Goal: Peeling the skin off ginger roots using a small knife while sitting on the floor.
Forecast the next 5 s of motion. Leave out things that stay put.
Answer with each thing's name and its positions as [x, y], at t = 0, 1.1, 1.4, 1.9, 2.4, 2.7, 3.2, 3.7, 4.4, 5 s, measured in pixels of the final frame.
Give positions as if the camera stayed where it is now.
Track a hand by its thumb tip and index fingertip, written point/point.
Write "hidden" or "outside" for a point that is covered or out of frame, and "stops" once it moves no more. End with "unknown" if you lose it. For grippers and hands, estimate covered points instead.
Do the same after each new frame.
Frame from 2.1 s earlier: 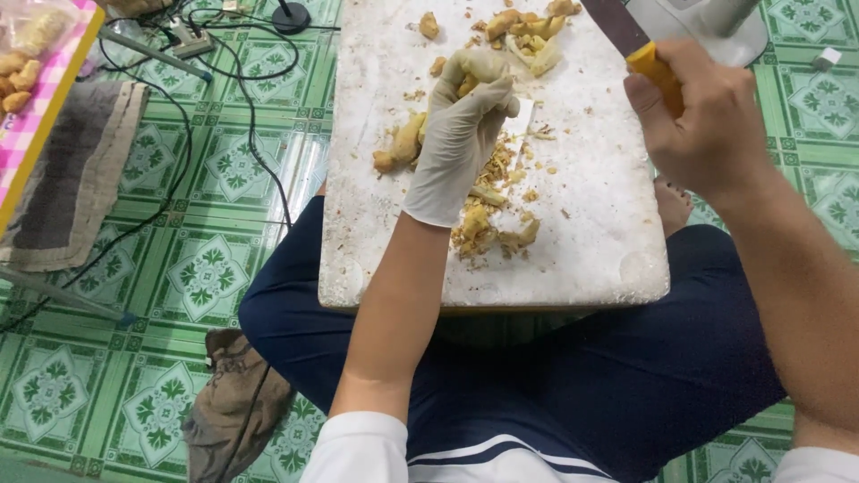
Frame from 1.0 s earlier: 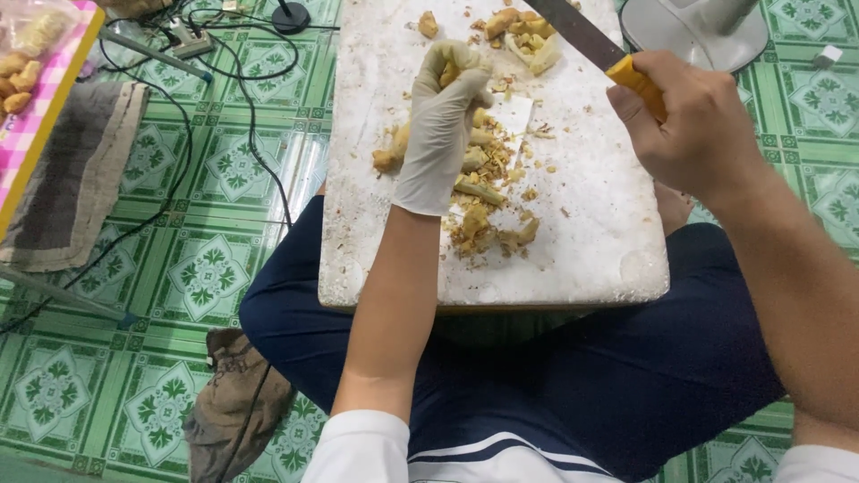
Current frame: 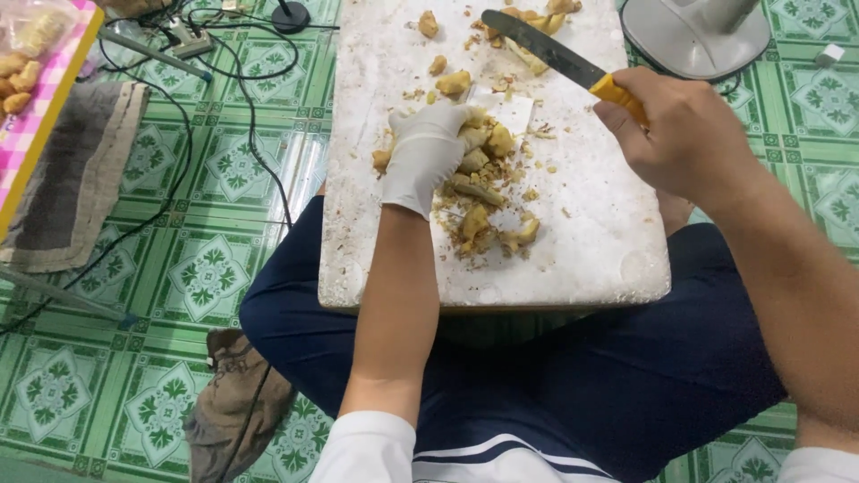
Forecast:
knife with yellow handle: [574, 68] [552, 103] [550, 101] [560, 97] [556, 93] [557, 93] [554, 103] [577, 71] [559, 96] [584, 60]
long curved ginger root: [471, 136] [488, 59] [486, 57] [492, 60] [484, 77] [482, 76] [458, 63] [481, 69] [486, 60] [479, 68]
left hand: [477, 136]/[477, 126] [495, 97]/[504, 90] [490, 87]/[506, 75] [505, 105]/[516, 84] [503, 87]/[513, 87] [515, 89]/[504, 18] [502, 68]/[457, 6] [488, 101]/[478, 30] [507, 96]/[510, 66] [454, 52]/[488, 39]
right hand: [606, 104]/[614, 77] [588, 127]/[588, 107] [582, 125]/[584, 110] [596, 121]/[596, 100] [592, 121]/[593, 101] [590, 119]/[590, 100] [591, 118]/[598, 97] [614, 97]/[619, 77] [595, 120]/[597, 94] [613, 92]/[623, 68]

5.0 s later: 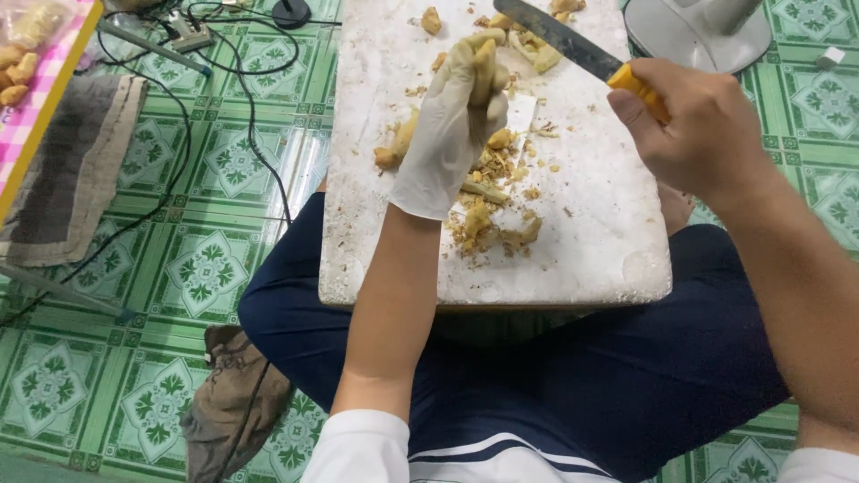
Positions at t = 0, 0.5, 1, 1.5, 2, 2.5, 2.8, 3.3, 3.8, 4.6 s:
knife with yellow handle: [591, 58] [552, 107] [584, 54] [543, 119] [583, 62] [571, 83] [566, 93] [556, 112] [562, 86] [555, 100]
long curved ginger root: [485, 64] [487, 76] [489, 79] [479, 71] [501, 73] [501, 78] [492, 66] [497, 75] stops
left hand: [459, 48]/[494, 36] [452, 51]/[513, 80] [449, 51]/[513, 88] [421, 46]/[507, 66] [475, 49]/[530, 36] [479, 50]/[546, 45] [467, 49]/[514, 97] [479, 57]/[520, 73] [483, 65]/[482, 106] [472, 68]/[468, 123]
right hand: [619, 90]/[630, 66] [589, 127]/[589, 105] [614, 84]/[615, 78] [574, 135]/[576, 118] [610, 87]/[620, 80] [604, 103]/[605, 94] [598, 112]/[602, 98] [582, 128]/[589, 114] [589, 109]/[591, 110] [580, 122]/[585, 116]

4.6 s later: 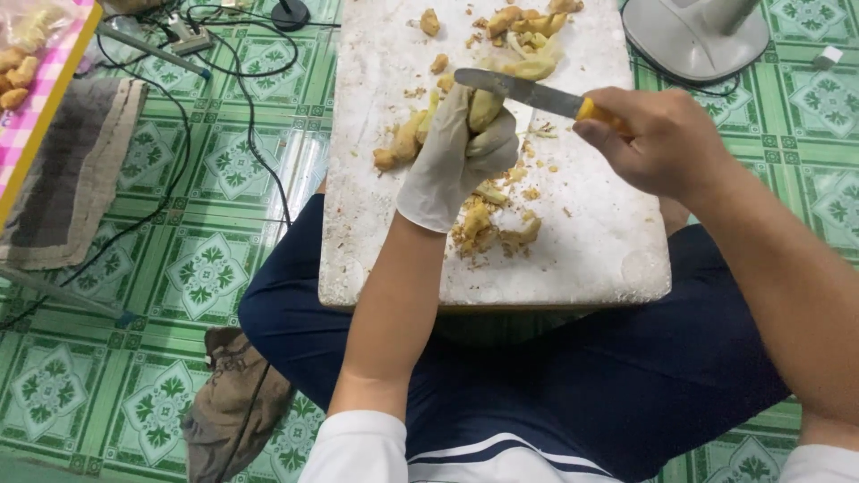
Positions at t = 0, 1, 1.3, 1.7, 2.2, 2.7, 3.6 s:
knife with yellow handle: [553, 101] [537, 125] [531, 125] [540, 106] [525, 136] [518, 136] [516, 130]
long curved ginger root: [494, 81] [493, 77] [491, 76] [540, 105] [501, 76] [510, 82] [514, 88]
left hand: [470, 69]/[467, 124] [478, 67]/[510, 75] [469, 69]/[481, 108] [535, 87]/[509, 139] [481, 69]/[530, 66] [484, 91]/[510, 75] [486, 73]/[550, 80]
right hand: [579, 123]/[584, 117] [560, 138]/[582, 137] [553, 134]/[576, 138] [560, 127]/[594, 134] [547, 146]/[568, 137] [537, 148]/[567, 148] [540, 138]/[567, 145]

